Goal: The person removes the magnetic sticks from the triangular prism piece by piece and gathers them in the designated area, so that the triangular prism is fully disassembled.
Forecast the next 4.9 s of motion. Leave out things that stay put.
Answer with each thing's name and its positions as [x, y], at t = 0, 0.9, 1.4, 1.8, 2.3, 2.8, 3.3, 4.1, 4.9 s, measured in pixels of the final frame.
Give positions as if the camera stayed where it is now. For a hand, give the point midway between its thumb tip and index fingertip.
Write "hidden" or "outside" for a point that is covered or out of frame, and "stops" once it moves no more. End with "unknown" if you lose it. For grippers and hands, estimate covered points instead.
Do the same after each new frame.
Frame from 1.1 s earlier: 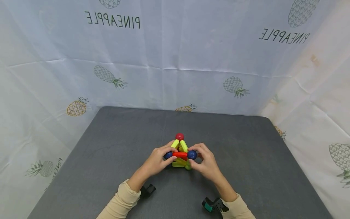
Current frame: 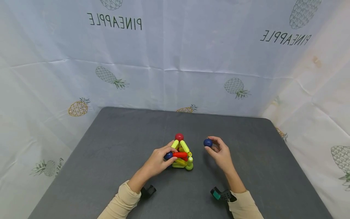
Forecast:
blue magnetic ball: [208, 143] [203, 139] stops
left hand: [177, 158] [176, 154] [175, 150] stops
right hand: [207, 144] [203, 138] [203, 137] [204, 137] [205, 137] [201, 143] [187, 155] [181, 157] [182, 158]

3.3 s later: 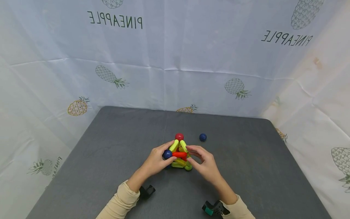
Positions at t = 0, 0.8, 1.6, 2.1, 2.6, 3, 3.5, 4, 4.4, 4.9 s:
short red magnetic stick: [179, 155] [179, 155] [179, 155] [181, 154] [201, 141] [213, 141] stops
right hand: [187, 155] [181, 158] [182, 159] [185, 157] [206, 144] [218, 141] [218, 143] [218, 144] [219, 144] [218, 141]

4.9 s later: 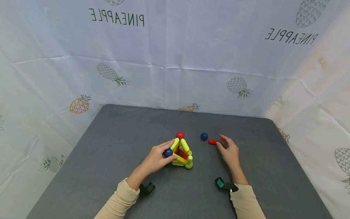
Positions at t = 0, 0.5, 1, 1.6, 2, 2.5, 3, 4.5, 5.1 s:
short lime magnetic stick: [185, 145] [185, 145] [185, 145] [185, 145] [186, 143] [188, 141] [206, 140] [214, 145] [215, 146]
right hand: [219, 140] [204, 141] [187, 148] [183, 147] [186, 146] [191, 144] [209, 142] [220, 147] [221, 143]

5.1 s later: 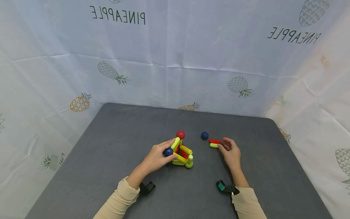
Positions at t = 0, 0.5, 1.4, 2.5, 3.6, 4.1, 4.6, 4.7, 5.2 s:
short lime magnetic stick: [190, 159] [190, 159] [190, 158] [201, 149] [216, 149] stops
right hand: [221, 142] [204, 149] [190, 161] [205, 150] [221, 150] [222, 149] [214, 148] [211, 148] [196, 153]

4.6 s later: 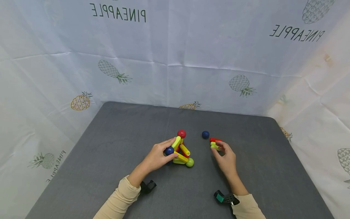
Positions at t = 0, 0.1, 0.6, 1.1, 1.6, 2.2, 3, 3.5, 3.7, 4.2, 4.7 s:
long yellow magnetic stick: [185, 150] [185, 150] [185, 150] [185, 150] [185, 150] [190, 146] [195, 144] [223, 139] [233, 139] [239, 143] [239, 143]
right hand: [215, 147] [212, 147] [196, 152] [186, 154] [185, 154] [194, 149] [202, 145] [231, 140] [241, 140] [248, 143] [249, 144]

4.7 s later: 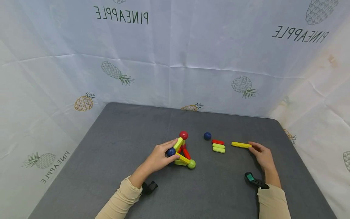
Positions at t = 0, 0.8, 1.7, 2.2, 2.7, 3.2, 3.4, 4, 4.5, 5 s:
red magnetic ball: [184, 135] [187, 139] [192, 149] [192, 150] [193, 150] [195, 144] [195, 142] [195, 138] stops
right hand: [251, 145] [253, 140] [189, 151] [187, 152] [188, 152] [193, 145] [193, 143] [193, 138] stops

